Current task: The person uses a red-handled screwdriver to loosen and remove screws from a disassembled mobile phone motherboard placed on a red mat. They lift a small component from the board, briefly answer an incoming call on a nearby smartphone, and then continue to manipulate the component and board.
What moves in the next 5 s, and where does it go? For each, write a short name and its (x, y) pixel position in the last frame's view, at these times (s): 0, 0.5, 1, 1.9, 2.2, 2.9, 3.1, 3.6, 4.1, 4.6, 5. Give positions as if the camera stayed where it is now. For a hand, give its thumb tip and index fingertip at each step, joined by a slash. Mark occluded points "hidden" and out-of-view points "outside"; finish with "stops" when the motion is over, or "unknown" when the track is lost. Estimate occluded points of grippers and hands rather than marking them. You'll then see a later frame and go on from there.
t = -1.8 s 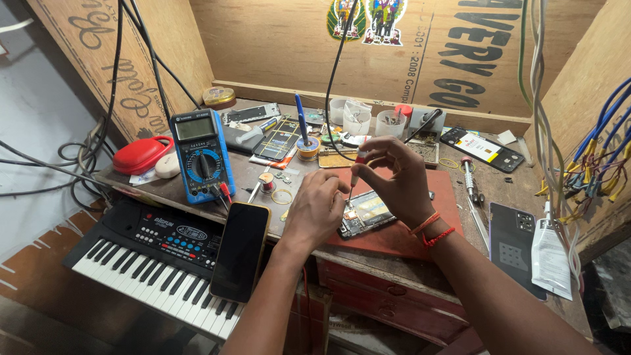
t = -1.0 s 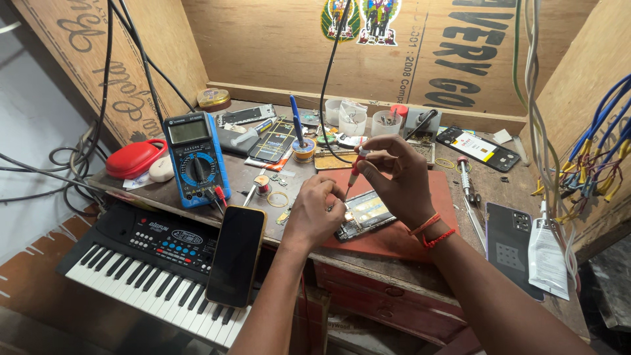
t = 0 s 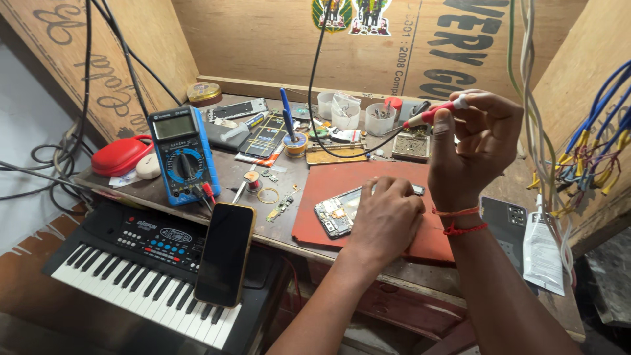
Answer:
red-handled screwdriver: (424, 118) (409, 121) (340, 172) (337, 176) (336, 177) (328, 177) stops
left hand: (420, 213)/(418, 211) (353, 205)/(351, 189) (338, 233)/(311, 203) (341, 234)/(315, 205) stops
right hand: (443, 110)/(465, 108) (432, 108)/(453, 104) (347, 162)/(357, 145) (343, 166)/(351, 152) (341, 165)/(349, 151) (331, 176)/(336, 153) (337, 170)/(341, 148) (332, 175)/(340, 153) (339, 169)/(342, 150) (338, 169)/(341, 149) (333, 175)/(340, 155)

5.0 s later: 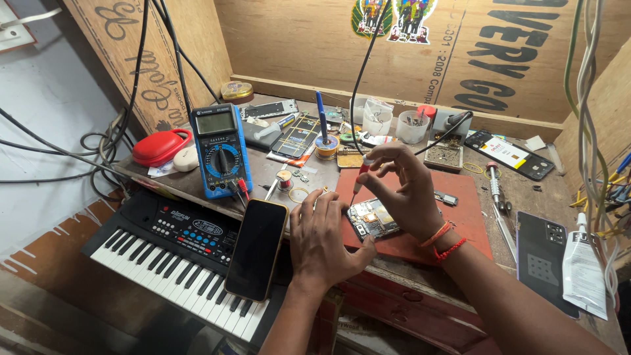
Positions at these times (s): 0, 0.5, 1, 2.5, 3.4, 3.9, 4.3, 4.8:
red-handled screwdriver: (359, 182) (362, 181) (369, 174) (463, 122) (462, 125) (418, 168) (417, 180) (414, 178)
left hand: (364, 239)/(343, 209) (342, 211)/(340, 209) (347, 206)/(343, 206) (418, 212)/(412, 208) (391, 195)/(389, 191) (355, 236)/(354, 185) (364, 242)/(354, 184) (362, 244)/(355, 183)
right hand: (362, 179)/(371, 160) (368, 177)/(375, 157) (384, 164)/(388, 150) (487, 112)/(511, 111) (485, 118)/(509, 115) (429, 153)/(440, 132) (428, 164)/(429, 144) (423, 163)/(428, 142)

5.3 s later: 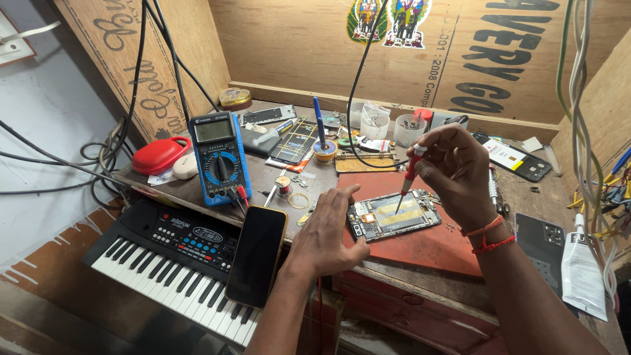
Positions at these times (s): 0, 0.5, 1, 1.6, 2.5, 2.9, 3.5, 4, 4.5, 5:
red-handled screwdriver: (409, 178) (404, 177) (402, 175) (391, 187) (384, 195) (380, 196) (379, 196) (382, 199) (390, 202) (398, 207)
left hand: (361, 245)/(354, 187) (361, 247)/(353, 188) (359, 250)/(349, 187) (344, 227)/(342, 176) (344, 221)/(344, 179) (342, 222)/(344, 179) (342, 222)/(344, 179) (336, 214)/(342, 174) (335, 210)/(340, 172) (360, 237)/(352, 230)
right hand: (419, 166)/(424, 145) (416, 164)/(423, 146) (414, 162)/(421, 144) (395, 177)/(399, 159) (389, 189)/(397, 167) (385, 193)/(393, 169) (384, 193)/(393, 172) (384, 195)/(392, 165) (380, 206)/(379, 192) (386, 213)/(382, 218)

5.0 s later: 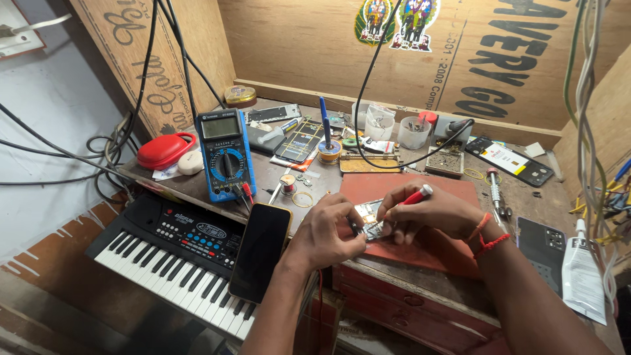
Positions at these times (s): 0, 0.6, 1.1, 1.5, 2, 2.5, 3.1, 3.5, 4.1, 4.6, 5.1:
red-handled screwdriver: (400, 208) (398, 204) (399, 202) (398, 203) (399, 203) (406, 196) (399, 201) stops
left hand: (362, 237)/(354, 230) (364, 238)/(355, 232) (362, 239)/(355, 232) (363, 238)/(355, 231) (363, 238)/(355, 231) (362, 239)/(367, 230) (363, 237)/(353, 221) stops
right hand: (389, 214)/(384, 219) (387, 210)/(383, 215) (386, 208)/(383, 214) (385, 210)/(382, 215) (388, 209)/(383, 214) (396, 197)/(391, 203) (386, 207)/(385, 209) stops

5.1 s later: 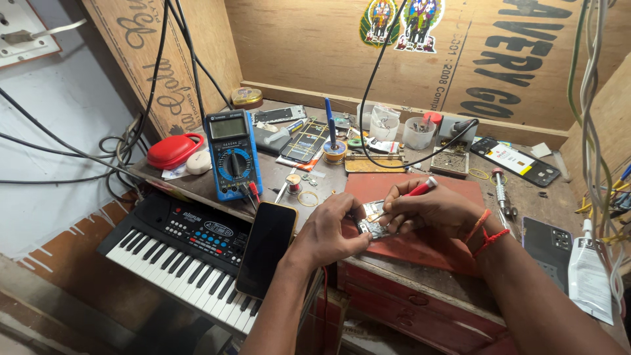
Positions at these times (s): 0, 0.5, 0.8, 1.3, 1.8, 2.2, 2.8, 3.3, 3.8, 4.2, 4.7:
red-handled screwdriver: (405, 199) (403, 202) (404, 201) (403, 201) (404, 200) (403, 201) (405, 199) (415, 186) (414, 186) (414, 185) (406, 180)
small phone component: (365, 227) (365, 227) (365, 227) (365, 227) (365, 227) (365, 227) (363, 227) (361, 226) (359, 225) (355, 220) (354, 210)
left hand: (368, 237)/(358, 217) (368, 237)/(358, 218) (368, 237)/(360, 218) (368, 237)/(358, 218) (367, 237)/(357, 219) (369, 237)/(359, 218) (369, 236)/(359, 218) (356, 237)/(361, 222) (354, 237)/(353, 224) (353, 228)/(347, 217) (353, 213)/(363, 203)
right hand: (390, 204)/(390, 209) (388, 207)/(389, 211) (390, 207)/(389, 211) (390, 205)/(390, 211) (389, 206)/(389, 211) (388, 206)/(388, 211) (391, 204)/(389, 208) (403, 188)/(401, 190) (402, 186)/(400, 188) (401, 186)/(399, 190) (395, 183)/(387, 187)

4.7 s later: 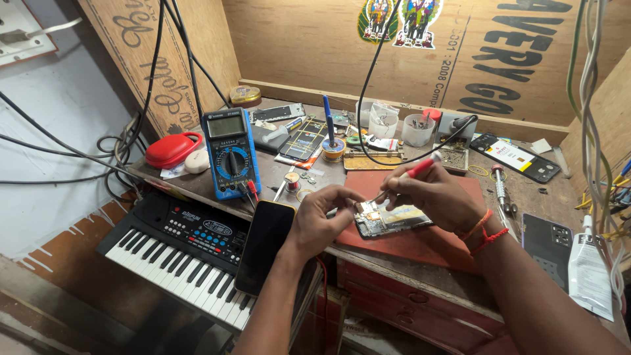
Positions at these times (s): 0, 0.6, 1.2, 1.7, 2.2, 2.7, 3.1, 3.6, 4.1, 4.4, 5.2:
small phone component: (353, 208) (363, 199) (368, 199) (368, 198) (367, 199) stops
left hand: (352, 211)/(363, 201) (361, 202)/(361, 187) (370, 207)/(365, 187) (369, 205)/(348, 173) (369, 205)/(342, 171) stops
right hand: (394, 180)/(386, 185) (387, 188)/(389, 181) (390, 184)/(390, 181) (395, 185)/(395, 183) (396, 183)/(395, 183) (395, 186)/(393, 183) (394, 187)/(393, 185) (397, 188)/(395, 188) (394, 186)/(395, 182) (400, 174)/(397, 177) (387, 196)/(395, 192)

